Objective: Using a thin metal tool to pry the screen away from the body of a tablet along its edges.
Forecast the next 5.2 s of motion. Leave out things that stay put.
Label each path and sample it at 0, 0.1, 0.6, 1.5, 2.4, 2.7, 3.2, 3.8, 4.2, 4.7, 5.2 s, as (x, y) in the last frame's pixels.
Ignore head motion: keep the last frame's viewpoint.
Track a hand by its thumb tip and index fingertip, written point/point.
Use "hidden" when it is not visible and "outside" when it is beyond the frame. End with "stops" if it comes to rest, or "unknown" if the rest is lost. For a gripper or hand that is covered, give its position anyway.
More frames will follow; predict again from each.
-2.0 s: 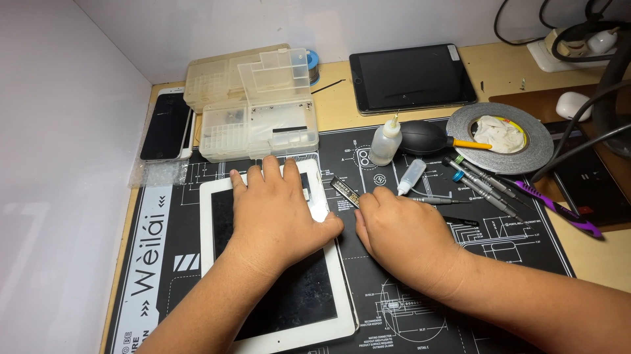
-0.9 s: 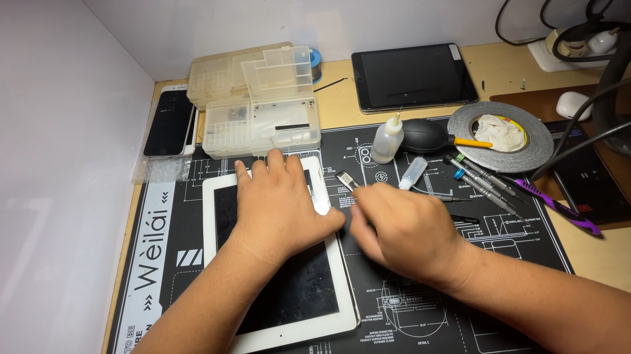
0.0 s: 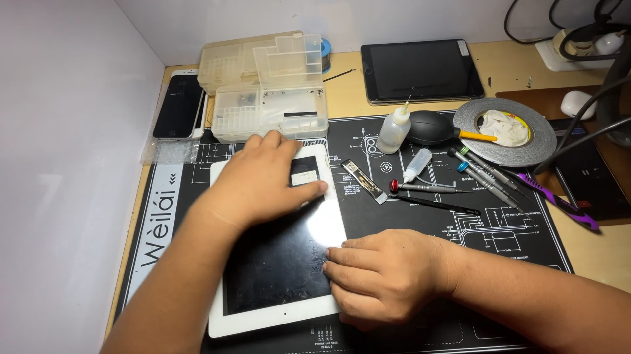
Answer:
white-framed tablet glass screen: (278, 234) (278, 235) (276, 236) (279, 233) (279, 235) (277, 235) (274, 233) (271, 233) (270, 232) (269, 228) (265, 227)
left hand: (328, 187)/(299, 149) (313, 177)/(297, 147) (230, 157)/(261, 155) (199, 161)/(203, 171) (203, 159)/(208, 173) (198, 161)/(204, 172) (202, 161)/(203, 172) (200, 161)/(202, 172) (186, 167)/(192, 174) (200, 202)/(223, 168) (198, 199)/(224, 167)
right hand: (338, 313)/(336, 285) (338, 311)/(337, 284) (343, 315)/(343, 284) (340, 310)/(347, 290) (345, 311)/(351, 294) (343, 315)/(350, 295) (345, 310)/(359, 295) (341, 310)/(349, 293) (344, 308)/(354, 288) (344, 298)/(352, 279) (340, 300)/(345, 278)

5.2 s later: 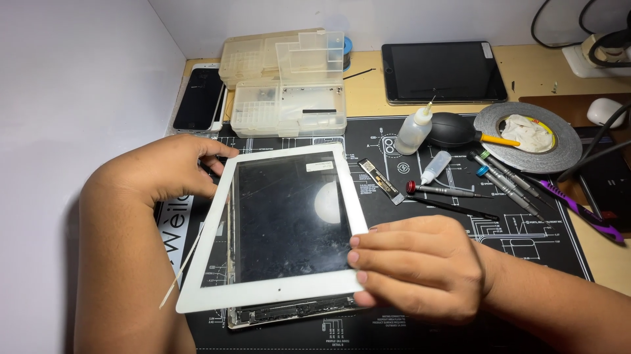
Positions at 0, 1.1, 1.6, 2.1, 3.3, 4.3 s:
left hand: (214, 192)/(239, 162) (215, 199)/(234, 161) (217, 197)/(235, 161) (217, 195)/(236, 161) (224, 198)/(236, 162) (225, 212)/(245, 160)
right hand: (356, 299)/(362, 277) (361, 301)/(366, 291) (358, 303)/(368, 287) (349, 308)/(355, 288) (362, 294)/(364, 271) (379, 311)/(359, 250)

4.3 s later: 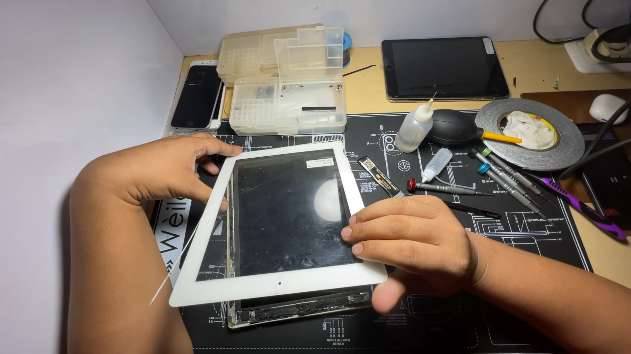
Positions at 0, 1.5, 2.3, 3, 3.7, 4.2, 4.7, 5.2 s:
white-framed tablet glass screen: (282, 217) (285, 224) (281, 210) (286, 230) stops
left hand: (224, 210)/(244, 157) (211, 208)/(242, 154) (227, 213)/(242, 155) (234, 144)/(233, 164) (255, 141)/(252, 154) (285, 140)/(278, 150) (290, 138)/(282, 149) (289, 144)/(281, 148)
right hand: (380, 309)/(359, 248) (372, 305)/(350, 271) (377, 275)/(350, 241) (358, 311)/(350, 282) (367, 303)/(353, 275) (349, 311)/(351, 292) stops

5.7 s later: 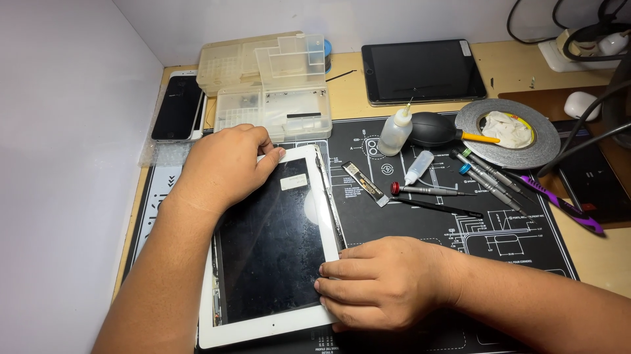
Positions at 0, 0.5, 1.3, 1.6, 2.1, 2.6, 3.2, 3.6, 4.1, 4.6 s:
white-framed tablet glass screen: (266, 243) (265, 243) (261, 244) (262, 243) (261, 242) (261, 237) (256, 227) (251, 221) (250, 218) (247, 214)
left hand: (279, 152)/(263, 160) (276, 149)/(259, 159) (274, 147)/(255, 161) (275, 151)/(262, 158) (269, 156)/(271, 160) (266, 162)/(273, 157) (259, 161)/(268, 158) stops
right hand: (331, 326)/(329, 301) (330, 330)/(327, 300) (329, 332)/(322, 307) (329, 330)/(321, 306) (334, 327)/(326, 299) (338, 314)/(329, 293) (333, 297)/(326, 266) (329, 285)/(318, 253) (329, 277)/(316, 243) (329, 267)/(312, 235)

